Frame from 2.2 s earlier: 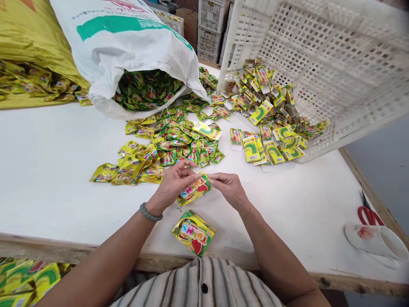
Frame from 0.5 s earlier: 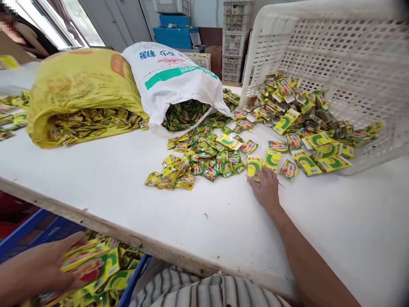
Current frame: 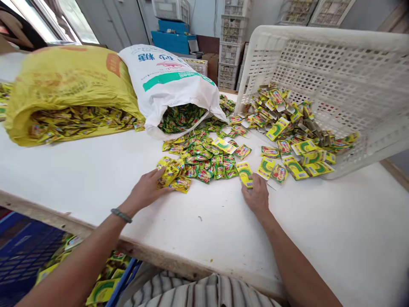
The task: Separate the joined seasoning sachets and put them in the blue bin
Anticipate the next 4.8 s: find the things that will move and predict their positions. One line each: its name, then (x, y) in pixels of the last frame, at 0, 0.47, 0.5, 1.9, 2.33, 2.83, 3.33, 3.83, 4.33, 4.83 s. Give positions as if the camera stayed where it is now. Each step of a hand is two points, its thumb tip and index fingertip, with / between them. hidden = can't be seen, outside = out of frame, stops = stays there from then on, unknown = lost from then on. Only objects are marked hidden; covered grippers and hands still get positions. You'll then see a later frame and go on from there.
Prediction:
yellow-green printed carton: (245, 175) (237, 167) (232, 167) (220, 188) (222, 196) (215, 189) (208, 182) (213, 198) (215, 197) (216, 202)
green sachet: hidden hidden hidden hidden hidden (237, 176) (232, 180) (234, 188) (237, 189) (231, 194)
left hand: (172, 185)/(165, 166) (208, 168)/(207, 158) (210, 166)/(209, 157) (231, 196)/(228, 195) (230, 198)/(229, 196) unknown
right hand: (245, 183)/(248, 176) (240, 183)/(244, 175) (235, 184)/(240, 176) (231, 185)/(232, 185) (231, 190)/(232, 187) (235, 183)/(232, 174) (234, 187)/(230, 178) (237, 188)/(233, 185) (239, 189)/(235, 188) (229, 192)/(228, 192)

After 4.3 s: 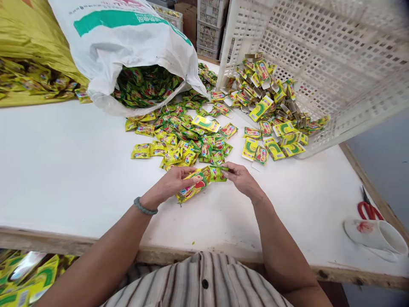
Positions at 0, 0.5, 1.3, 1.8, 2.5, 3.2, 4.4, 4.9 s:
green sachet: (218, 173) (211, 179) hidden hidden hidden hidden hidden hidden
left hand: (204, 181)/(205, 177) (208, 188)/(210, 182) (208, 183)/(209, 178) (206, 174)/(204, 169) (204, 172)/(198, 163) stops
right hand: (220, 173)/(216, 172) (210, 177)/(208, 177) (211, 178)/(209, 173) (210, 173)/(207, 163) (206, 173)/(205, 163) (209, 175)/(208, 174) (203, 175)/(200, 169) (243, 156)/(251, 147)

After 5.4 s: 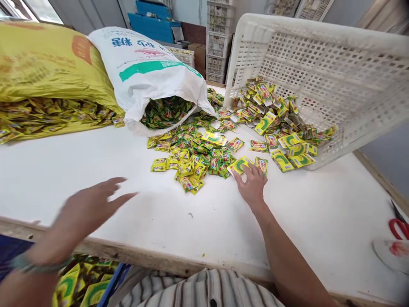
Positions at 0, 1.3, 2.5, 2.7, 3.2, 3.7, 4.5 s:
yellow-green printed carton: (240, 166) (241, 165) (241, 165) (241, 165) (241, 165) (233, 174) (218, 196)
green sachet: hidden (219, 183) (225, 182) (219, 181) (241, 173) (237, 189) (223, 194)
yellow sachet: hidden (201, 180) (211, 182) (208, 186) (218, 190) (214, 185) (212, 187)
left hand: (142, 191)/(133, 183) (206, 177)/(207, 173) (220, 179)/(214, 171) (218, 178)/(209, 169) (224, 184)/(220, 177) (211, 179)/(210, 174) (219, 180)/(216, 176)
right hand: (235, 172)/(240, 167) (220, 181)/(218, 180) (221, 177)/(225, 179) (222, 175)/(224, 175) (238, 169)/(239, 166) (232, 189)/(231, 181) (219, 197)/(218, 190)

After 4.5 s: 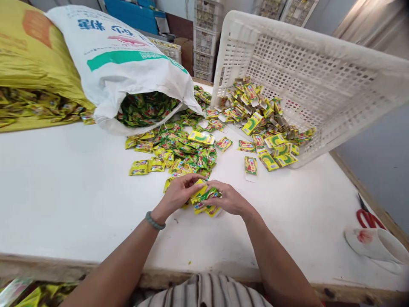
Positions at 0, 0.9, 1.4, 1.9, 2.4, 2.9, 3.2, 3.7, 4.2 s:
yellow-green printed carton: (204, 200) (198, 180) (197, 193) (200, 196) (200, 192) (199, 193) (198, 195) (197, 188) (197, 196)
green sachet: (210, 198) (224, 175) (221, 182) (217, 179) hidden hidden hidden hidden hidden
left hand: (206, 183)/(202, 178) (200, 187)/(203, 175) (205, 188)/(207, 187) (211, 193)/(210, 188) (209, 190)/(206, 184) (209, 190)/(206, 185) (208, 188)/(206, 184) (203, 178)/(198, 167) (207, 186)/(202, 180)
right hand: (205, 202)/(204, 194) (223, 172)/(222, 169) (218, 181)/(219, 184) (210, 180)/(213, 179) (210, 180)/(207, 183) (211, 181)/(206, 184) (208, 183)/(208, 174) (207, 182)/(206, 176) (206, 185)/(206, 174)

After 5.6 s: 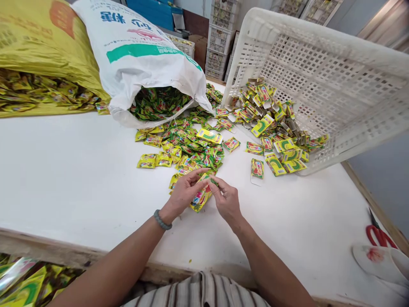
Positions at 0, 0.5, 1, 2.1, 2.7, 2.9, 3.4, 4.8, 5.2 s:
yellow-green printed carton: (257, 169) (246, 167) (230, 172) (232, 170) (232, 170) (232, 170) (232, 170) (232, 170) (203, 171)
yellow sachet: hidden (206, 187) (206, 187) (207, 194) (199, 177) (200, 176) (201, 177) (228, 177) (211, 183)
green sachet: hidden hidden hidden hidden (217, 181) (216, 180) (221, 182) (238, 179) (225, 184)
right hand: (211, 184)/(207, 175) (227, 178)/(228, 173) (227, 181)/(231, 170) (215, 189)/(210, 177) (226, 182)/(220, 173) (216, 186)/(213, 175) (221, 187)/(216, 176) (233, 176)/(237, 170) (219, 182)/(221, 180)

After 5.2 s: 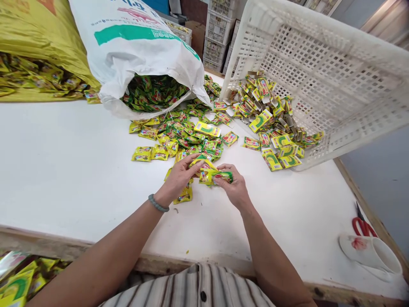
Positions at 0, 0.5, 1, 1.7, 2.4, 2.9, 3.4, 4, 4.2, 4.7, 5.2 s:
yellow-green printed carton: (201, 164) (201, 167) (196, 188) (200, 183) (205, 188) (203, 191) (205, 182) (204, 182) (203, 178) (202, 187) (204, 191)
yellow sachet: (208, 177) (222, 171) (219, 171) (220, 174) (219, 182) hidden hidden hidden hidden hidden hidden
green sachet: (223, 177) (234, 174) (232, 174) (234, 175) (230, 180) (227, 174) (220, 172) hidden hidden hidden hidden
left hand: (205, 162)/(202, 156) (203, 167)/(201, 160) (206, 179)/(206, 178) (211, 176)/(206, 176) (214, 181)/(211, 180) (216, 190)/(214, 186) (216, 180)/(214, 174) (214, 174)/(210, 162) (209, 168)/(208, 158) (211, 173)/(204, 166) (214, 179)/(214, 175)
right hand: (217, 176)/(219, 174) (223, 172)/(225, 172) (224, 173)/(224, 172) (225, 176)/(226, 176) (223, 182)/(219, 178) (217, 173)/(223, 176) (219, 172)/(217, 172) (216, 173)/(213, 173) (215, 173)/(212, 167) (214, 176)/(210, 174) (215, 177)/(214, 177)

